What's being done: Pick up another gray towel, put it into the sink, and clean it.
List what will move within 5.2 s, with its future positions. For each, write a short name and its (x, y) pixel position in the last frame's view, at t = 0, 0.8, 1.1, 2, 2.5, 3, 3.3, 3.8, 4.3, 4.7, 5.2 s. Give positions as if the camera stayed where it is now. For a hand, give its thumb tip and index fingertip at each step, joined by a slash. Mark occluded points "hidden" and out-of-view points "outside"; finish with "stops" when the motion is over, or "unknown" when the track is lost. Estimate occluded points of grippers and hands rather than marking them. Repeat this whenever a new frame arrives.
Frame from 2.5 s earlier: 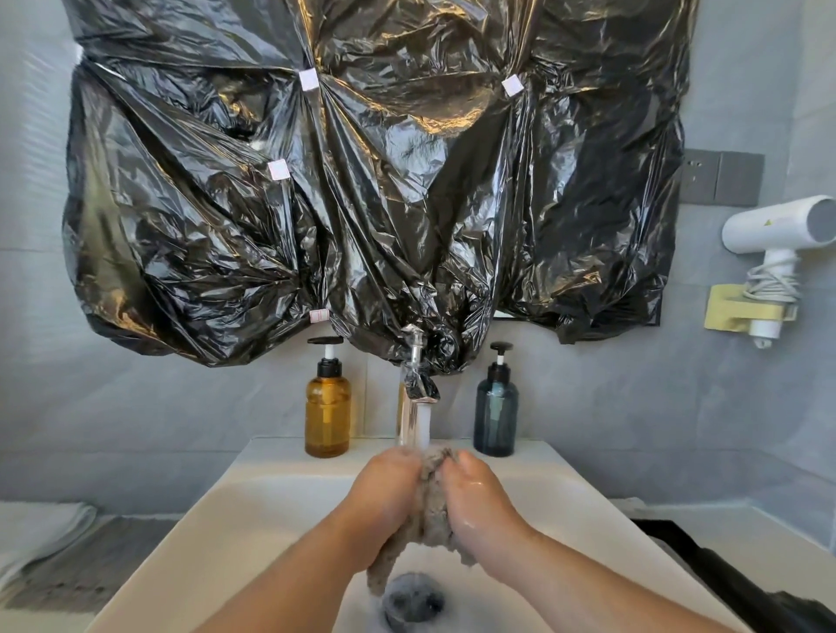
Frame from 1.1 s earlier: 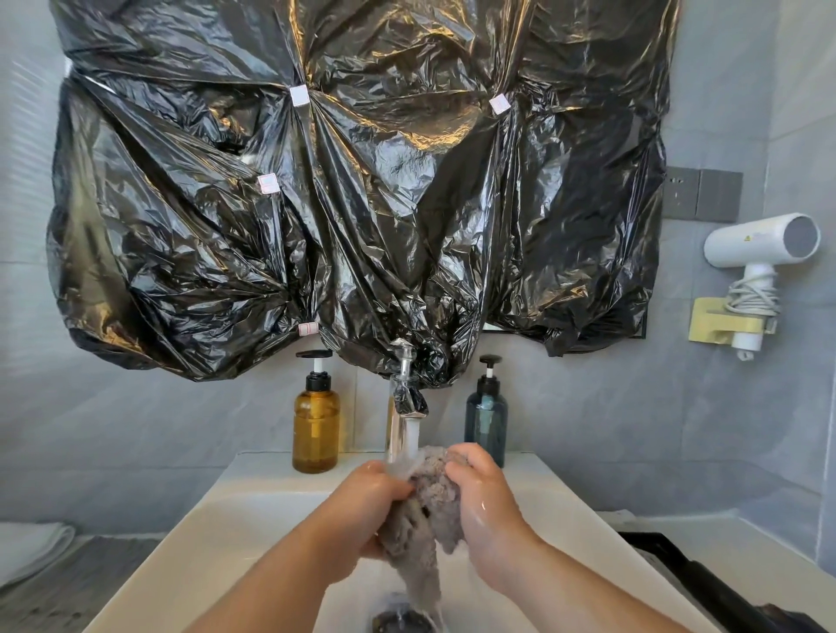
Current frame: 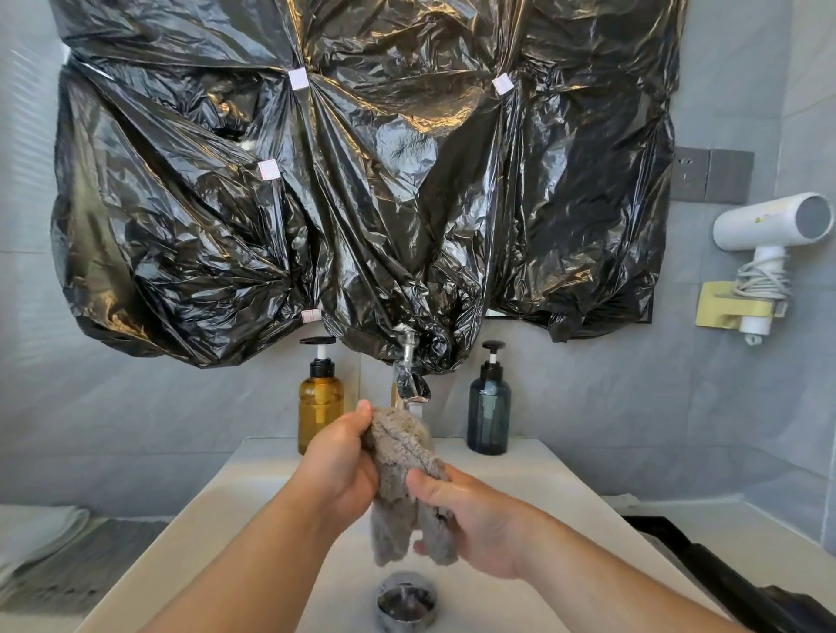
gray towel: (405, 483) (419, 524) (429, 487) (431, 502) (408, 488) (423, 506) (413, 484) (423, 497) (440, 525) (418, 482) (426, 496)
left hand: (371, 409)/(393, 423) (434, 476)/(432, 487) (428, 459)/(441, 480) (434, 448)/(440, 473) (377, 428)/(391, 440) (425, 448)/(440, 472) (387, 426)/(383, 441) (410, 440)/(411, 457) (421, 478)/(428, 484) (384, 446)/(398, 436) (433, 446)/(438, 472)
right hand: (397, 476)/(389, 474) (443, 456)/(436, 462) (450, 449)/(450, 443) (468, 411)/(463, 433) (419, 456)/(390, 483) (443, 439)/(416, 451) (428, 447)/(419, 430) (440, 436)/(422, 462) (459, 416)/(447, 425) (421, 464)/(397, 486) (427, 457)/(419, 458)

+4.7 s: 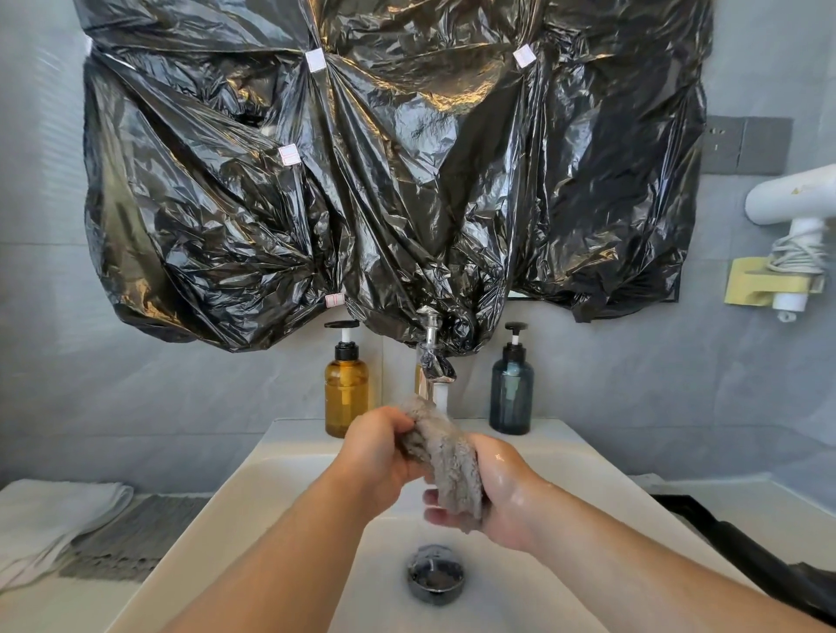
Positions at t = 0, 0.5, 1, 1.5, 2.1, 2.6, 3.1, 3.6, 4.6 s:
gray towel: (445, 459) (454, 473) (439, 450) (447, 479) (426, 463) (450, 469) (435, 482) (427, 475) (439, 471)
left hand: (411, 425)/(424, 416) (460, 425)/(465, 450) (441, 436)/(429, 412) (437, 422)/(466, 447) (404, 412)/(429, 417) (438, 425)/(458, 450) (425, 426)/(447, 450) (421, 418)/(432, 440) (435, 439)/(445, 446)
right hand: (447, 442)/(425, 463) (453, 436)/(446, 436) (460, 427)/(442, 442) (452, 423)/(438, 443) (442, 425)/(428, 439) (479, 415)/(464, 432) (453, 424)/(434, 442) (449, 427)/(425, 471) (458, 422)/(435, 447)

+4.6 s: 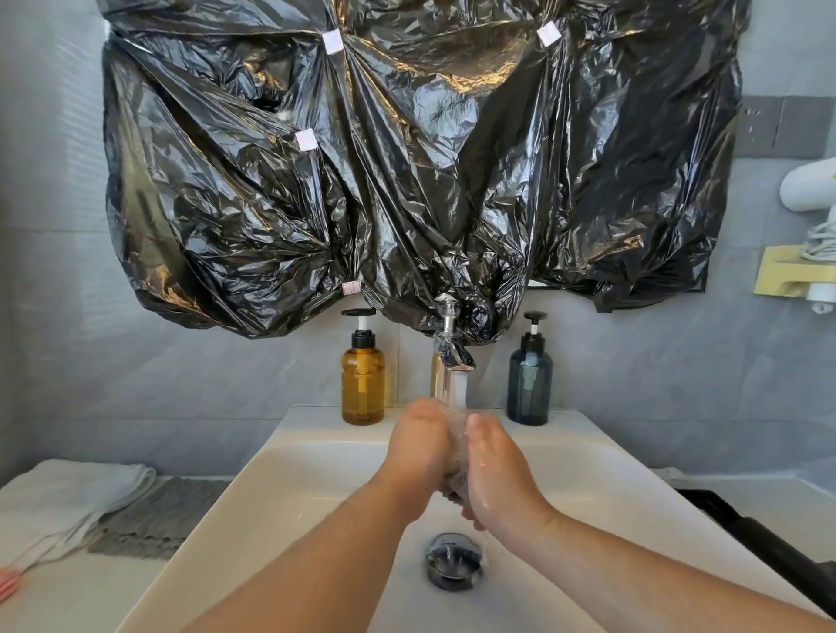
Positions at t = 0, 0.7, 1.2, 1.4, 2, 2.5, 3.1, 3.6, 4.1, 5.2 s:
gray towel: (457, 459) (452, 448) (461, 455) (451, 454) (474, 449) (474, 441) (462, 440) (467, 474) (449, 472) (484, 439)
left hand: (453, 427)/(463, 435) (433, 395)/(443, 414) (447, 410)/(459, 431) (430, 388)/(446, 410) (464, 432)/(456, 419) (446, 400)/(452, 427) (442, 420)/(450, 412) (476, 420)/(499, 452) (459, 404)/(462, 416) (470, 432)/(464, 420)
right hand: (477, 411)/(454, 436) (467, 410)/(445, 419) (472, 418)/(449, 426) (468, 408)/(452, 421) (492, 418)/(484, 428) (519, 400)/(501, 398) (487, 399)/(456, 421) (498, 409)/(482, 432) (468, 402)/(453, 428) (512, 410)/(488, 416)

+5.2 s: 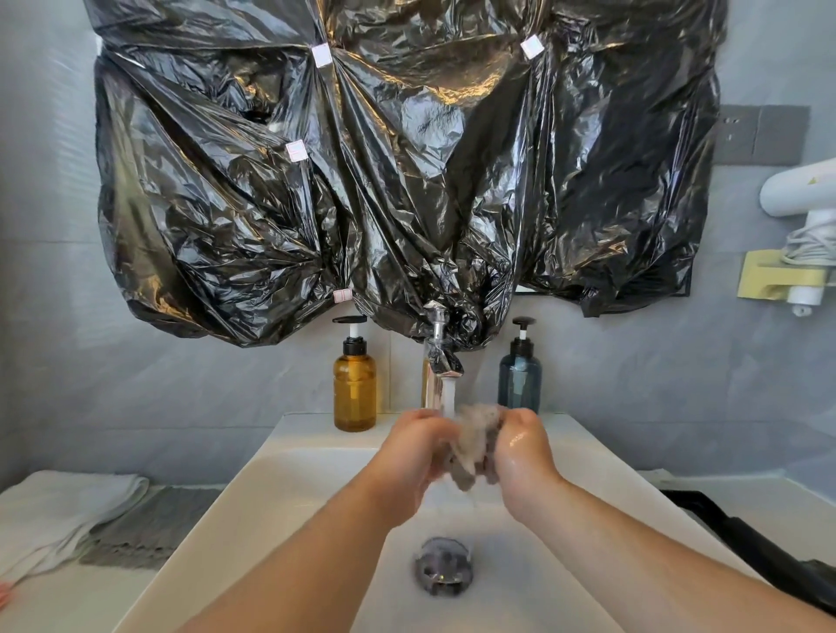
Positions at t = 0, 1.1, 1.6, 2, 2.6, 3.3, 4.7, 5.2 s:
gray towel: (473, 444) (449, 457) (453, 475) (448, 457) (449, 449) (446, 459) (459, 447) (462, 471)
left hand: (458, 437)/(453, 425) (427, 409)/(437, 410) (450, 437)/(465, 450) (419, 405)/(441, 425) (438, 426)/(464, 432) (429, 414)/(451, 428) (436, 438)/(441, 433) (451, 431)/(458, 448)
right hand: (500, 414)/(477, 420) (473, 423)/(450, 442) (465, 429)/(444, 438) (464, 427)/(448, 429) (466, 418)/(441, 430) (465, 419)/(451, 437) (470, 424)/(458, 433) (474, 415)/(464, 428)

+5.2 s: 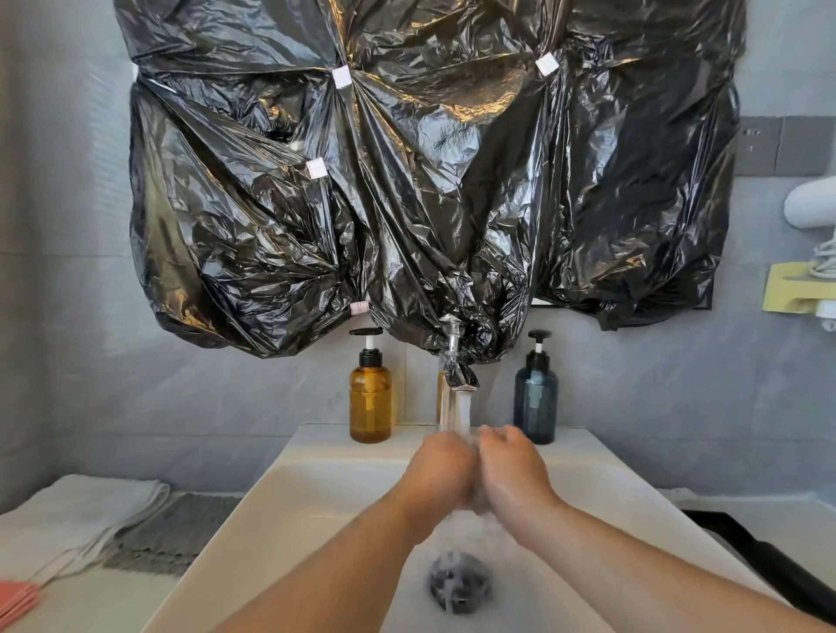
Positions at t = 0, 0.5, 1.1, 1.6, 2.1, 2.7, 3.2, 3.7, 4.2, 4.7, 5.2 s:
gray towel: (477, 486) (460, 492) (460, 470) (470, 482) (473, 455) (489, 508) (464, 489) (463, 503) (425, 472) (398, 357) (464, 250)
left hand: (466, 445)/(473, 463) (447, 416)/(448, 433) (436, 439)/(452, 468) (448, 433)/(464, 452) (443, 433)/(434, 431) (468, 522)/(498, 508) (444, 457)/(457, 462) (455, 468)/(465, 486) (431, 448)/(422, 448) (400, 317)/(406, 322) (419, 240)/(426, 226)
right hand: (490, 429)/(479, 442) (473, 437)/(457, 463) (500, 431)/(488, 426) (487, 441)/(462, 465) (492, 454)/(473, 459) (499, 434)/(494, 451) (488, 448)/(461, 463) (459, 452)/(459, 462) (480, 324)/(481, 325) (430, 368)/(417, 348) (470, 240)/(498, 222)

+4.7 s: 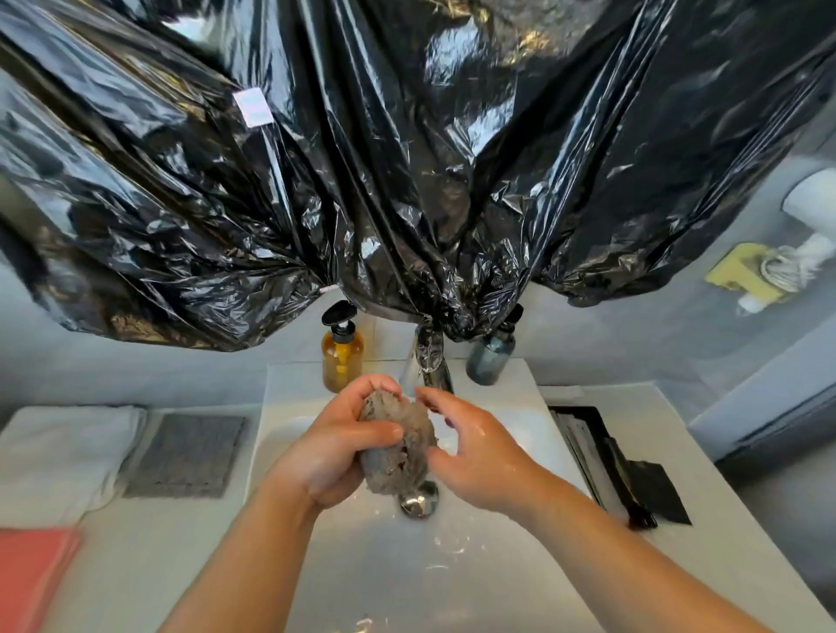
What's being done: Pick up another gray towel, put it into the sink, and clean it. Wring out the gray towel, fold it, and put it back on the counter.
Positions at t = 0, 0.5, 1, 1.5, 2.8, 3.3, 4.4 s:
gray towel: (397, 444) (487, 434) (613, 440) (576, 418) (510, 347) (516, 385) (457, 290)
left hand: (407, 442)/(403, 398) (439, 400)/(446, 373) (616, 335)/(598, 349) (538, 321)/(549, 312) (445, 194)/(511, 15) (497, 259)/(508, 350) (302, 91)/(315, 143)
right hand: (424, 439)/(407, 394) (494, 412)/(530, 420) (647, 395)/(637, 410) (611, 325)/(597, 366) (493, 282)/(485, 171) (499, 247)/(501, 206) (618, 232)/(662, 262)

